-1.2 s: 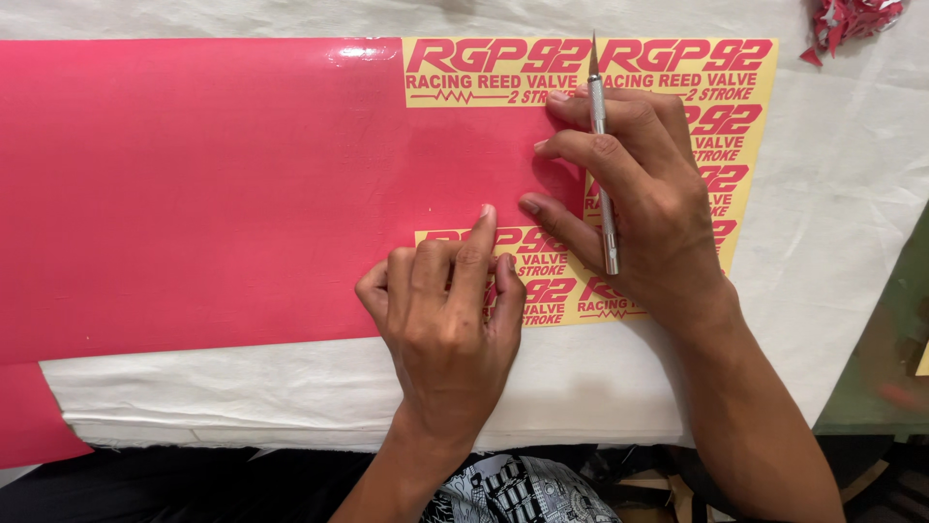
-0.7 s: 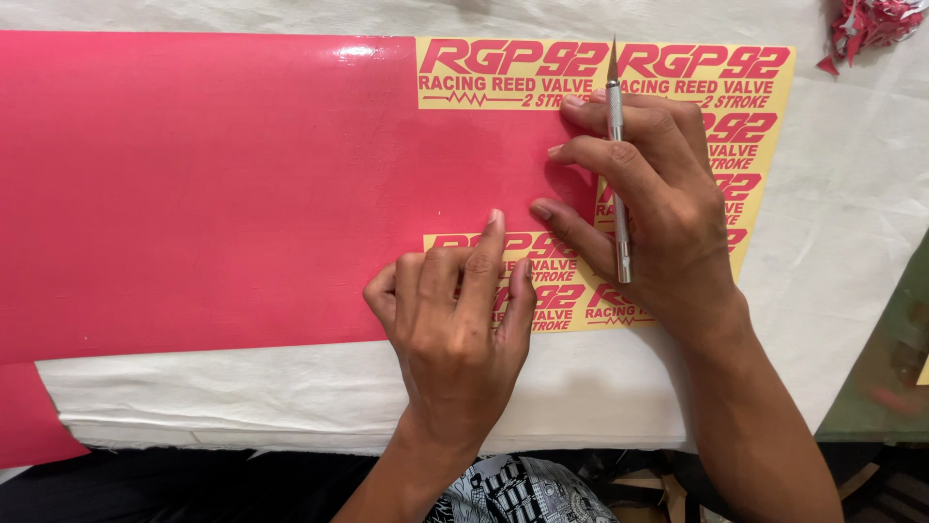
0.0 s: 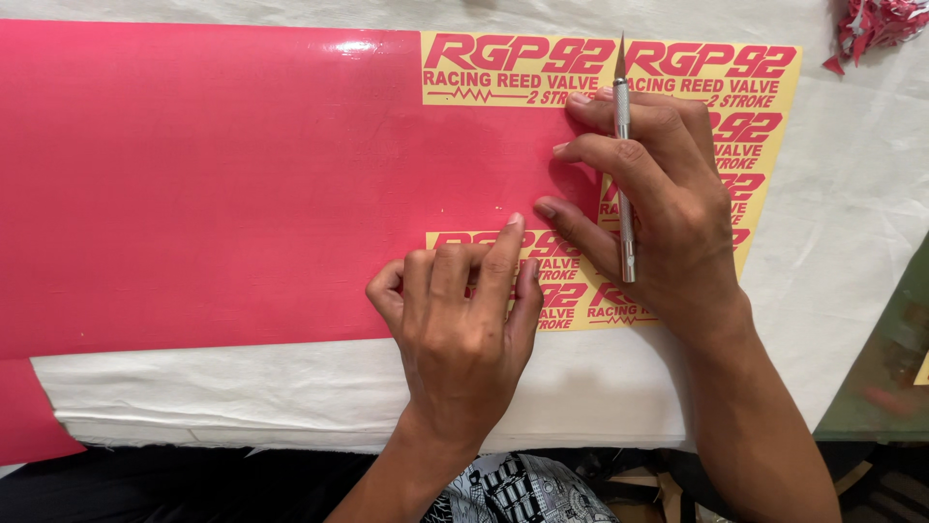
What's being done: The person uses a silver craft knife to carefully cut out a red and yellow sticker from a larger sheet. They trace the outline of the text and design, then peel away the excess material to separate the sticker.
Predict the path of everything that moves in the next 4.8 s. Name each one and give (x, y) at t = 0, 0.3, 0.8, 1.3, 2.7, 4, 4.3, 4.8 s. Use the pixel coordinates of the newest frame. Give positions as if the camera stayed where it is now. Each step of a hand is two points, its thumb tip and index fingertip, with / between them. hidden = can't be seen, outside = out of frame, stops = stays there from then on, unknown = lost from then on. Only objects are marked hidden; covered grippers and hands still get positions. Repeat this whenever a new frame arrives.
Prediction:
silver craft knife: (624, 160) (624, 160) (623, 158) (623, 160) (623, 160) (583, 164) (591, 150) (589, 147)
left hand: (530, 253)/(516, 218) (531, 252)/(512, 215) (541, 253)/(507, 217) (547, 255)/(507, 217) (551, 258)/(521, 219) (548, 423)/(512, 380) (547, 427)/(503, 372) (546, 437)/(498, 375)
right hand: (534, 192)/(564, 150) (533, 191)/(566, 150) (533, 193)/(564, 151) (534, 193)/(565, 152) (535, 193)/(563, 150) (484, 205)/(537, 161) (490, 193)/(540, 150) (490, 191)/(538, 147)

